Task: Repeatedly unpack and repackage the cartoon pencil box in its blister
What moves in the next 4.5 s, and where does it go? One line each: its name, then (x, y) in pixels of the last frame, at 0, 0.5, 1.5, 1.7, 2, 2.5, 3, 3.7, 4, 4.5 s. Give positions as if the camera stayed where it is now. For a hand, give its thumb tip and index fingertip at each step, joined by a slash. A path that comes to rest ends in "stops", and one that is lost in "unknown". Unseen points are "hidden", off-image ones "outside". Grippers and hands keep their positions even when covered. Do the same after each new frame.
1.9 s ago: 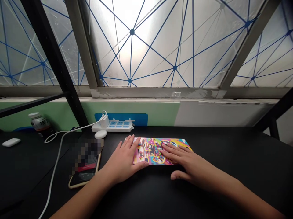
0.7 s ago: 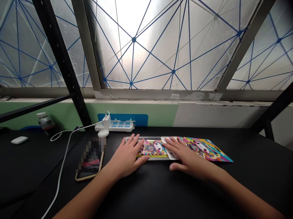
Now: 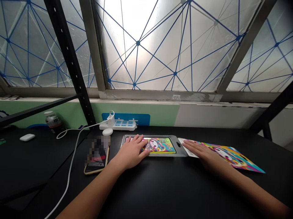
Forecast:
colorful cartoon backing card: (220, 155) (177, 177) (165, 165) stops
clear plastic blister tray: (153, 146) (155, 142) stops
green cartoon pencil box: (151, 145) (153, 141) (156, 143) (156, 142) (157, 141) (165, 152) (164, 168) (169, 173) (168, 168) (168, 167)
left hand: (150, 150)/(149, 141) (153, 144)/(151, 140) (152, 144)/(152, 138) (152, 144)/(151, 136) (150, 140)/(147, 131) (148, 158)/(153, 150) (144, 183)/(140, 158) (143, 185)/(133, 150) (146, 179)/(138, 159) (144, 175)/(140, 160)
right hand: (200, 154)/(183, 144) (149, 192)/(139, 180) (164, 142)/(164, 136) (164, 146)/(163, 138) (165, 147)/(166, 137) (190, 156)/(183, 148) (185, 187)/(181, 164) (192, 149)/(188, 153) (203, 184)/(192, 161) (191, 161)/(193, 167)

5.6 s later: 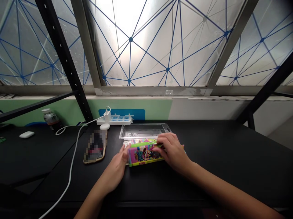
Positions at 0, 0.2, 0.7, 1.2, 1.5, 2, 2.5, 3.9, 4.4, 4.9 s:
colorful cartoon backing card: (154, 150) (154, 150) (154, 150) (154, 150) (154, 150) (154, 150) (153, 149) (184, 141) (188, 140) (180, 140)
clear plastic blister tray: (146, 131) (146, 131) (146, 131) (146, 131) (146, 131) (146, 131) (147, 132) (138, 133) (137, 134) (141, 135)
green cartoon pencil box: (155, 153) (154, 153) (154, 153) (154, 149) (150, 121) (147, 132) (147, 133) (137, 137) (136, 137) (139, 139)
left hand: (128, 153)/(131, 144) (132, 156)/(129, 145) (127, 154)/(126, 142) (136, 152)/(127, 134) (138, 121)/(130, 114) (136, 130)/(131, 124) (148, 131)/(144, 127) (140, 136)/(137, 135) (139, 135)/(137, 134) (145, 138)/(144, 133)
right hand: (155, 147)/(156, 145) (173, 177)/(166, 163) (180, 157)/(175, 146) (178, 159)/(175, 140) (168, 131)/(168, 119) (164, 135)/(161, 128) (153, 168)/(145, 149) (175, 132)/(183, 137) (181, 130)/(186, 135) (173, 130)/(178, 135)

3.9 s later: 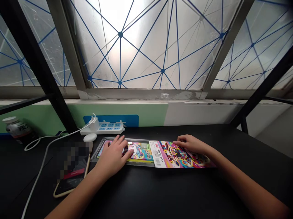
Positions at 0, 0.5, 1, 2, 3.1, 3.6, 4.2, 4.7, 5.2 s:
colorful cartoon backing card: (184, 155) (188, 153) (179, 154) (149, 159) (145, 161) (145, 151) (142, 144) (142, 149) (159, 149)
clear plastic blister tray: (128, 151) (127, 152) (132, 154) (148, 162) (145, 155) (145, 150) (143, 148) (143, 153) (139, 150)
green cartoon pencil box: (128, 151) (127, 151) (131, 154) hidden (145, 153) (145, 150) (143, 148) (140, 149) (137, 150)
left hand: (132, 150)/(128, 148) (132, 149)/(129, 147) (139, 153)/(137, 146) (113, 134)/(123, 131) (139, 164)/(137, 148) (133, 161)/(137, 141) (131, 154)/(129, 145) (138, 161)/(133, 139) (138, 160)/(130, 139)
right hand: (173, 141)/(181, 147) (179, 139)/(184, 144) (171, 140)/(176, 146) (145, 155)/(144, 142) (163, 161)/(151, 149) (155, 151)/(154, 131) (156, 153)/(152, 147) (146, 174)/(140, 149) (157, 157)/(155, 146)

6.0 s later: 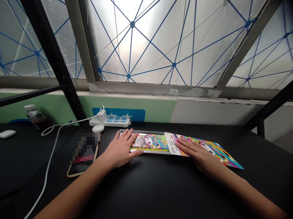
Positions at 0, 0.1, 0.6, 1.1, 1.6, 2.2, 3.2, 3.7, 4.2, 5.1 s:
colorful cartoon backing card: (201, 148) (214, 155) (160, 178) (151, 169) stops
clear plastic blister tray: (146, 142) (146, 141) (146, 141) (147, 142) (144, 140) (153, 141) stops
green cartoon pencil box: (145, 142) (144, 141) (144, 140) (145, 140) (145, 139) (151, 159) (155, 163) (156, 156) (155, 164) (155, 158)
left hand: (143, 151)/(138, 134) (142, 149)/(136, 133) (140, 144)/(136, 133) (140, 144)/(136, 133) (140, 143)/(136, 131) (135, 167)/(139, 157) (127, 177)/(123, 139) (125, 163)/(128, 158) (130, 180)/(126, 146) (130, 173)/(128, 144)
right hand: (194, 154)/(177, 143) (204, 155)/(187, 141) (135, 202)/(125, 179) (142, 148)/(140, 149) (146, 142)/(149, 135) (174, 165)/(161, 158) (176, 138)/(175, 135) (181, 162)/(179, 149) (154, 160)/(153, 155) (149, 146)/(151, 146)

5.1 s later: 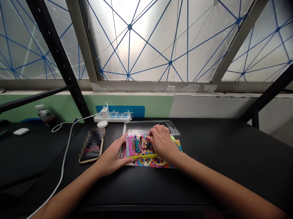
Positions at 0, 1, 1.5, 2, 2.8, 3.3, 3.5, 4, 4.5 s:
colorful cartoon backing card: (151, 155) (151, 155) (151, 155) (151, 155) (151, 151) (169, 165) (170, 166) (182, 136) (192, 139)
clear plastic blister tray: (151, 128) (151, 128) (151, 128) (151, 128) (151, 126) (141, 127) (139, 127) (138, 128) (143, 130)
green cartoon pencil box: (153, 146) (153, 149) (156, 146) (150, 125) (148, 129) (139, 131) (138, 131) (137, 133) (141, 135)
left hand: (132, 159)/(130, 135) (119, 147)/(125, 134) (132, 157)/(129, 132) (139, 130)/(131, 116) (151, 128)/(146, 122) (142, 133)/(137, 124) (140, 134)/(136, 126) (141, 135)/(138, 127) (142, 137)/(139, 128)
right hand: (148, 136)/(150, 136) (182, 154)/(176, 143) (184, 154)/(181, 137) (168, 130)/(166, 121) (157, 177)/(147, 147) (166, 148)/(170, 149) (168, 149)/(173, 149) (177, 126)/(180, 130) (174, 130)/(177, 133)

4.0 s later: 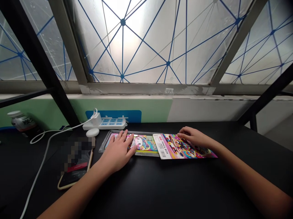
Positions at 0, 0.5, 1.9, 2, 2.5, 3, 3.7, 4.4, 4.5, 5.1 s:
colorful cartoon backing card: (184, 146) (195, 150) (186, 151) (179, 150) (156, 148) (149, 144) (144, 153) (149, 137) (148, 139) (148, 143)
clear plastic blister tray: (133, 144) (138, 147) (154, 150) (152, 150) (146, 152) (145, 144) (137, 147) (147, 142) (147, 144) (146, 147)
green cartoon pencil box: (133, 144) (137, 145) (152, 150) (151, 150) hidden hidden (143, 146) (149, 141) (148, 143) hidden
left hand: (137, 146)/(134, 135) (138, 148)/(135, 137) (120, 130)/(127, 126) (117, 129)/(125, 126) (138, 144)/(135, 133) (138, 144)/(135, 131) (141, 154)/(135, 135) (140, 147)/(140, 129) (137, 147)/(138, 136) (145, 153)/(138, 133)
right hand: (177, 133)/(180, 137) (175, 138)/(177, 141) (173, 146)/(170, 135) (166, 147)/(162, 134) (146, 142)/(145, 131) (160, 138)/(168, 134) (155, 159)/(154, 150) (160, 146)/(159, 136) (160, 146)/(160, 142) (150, 166)/(143, 144)

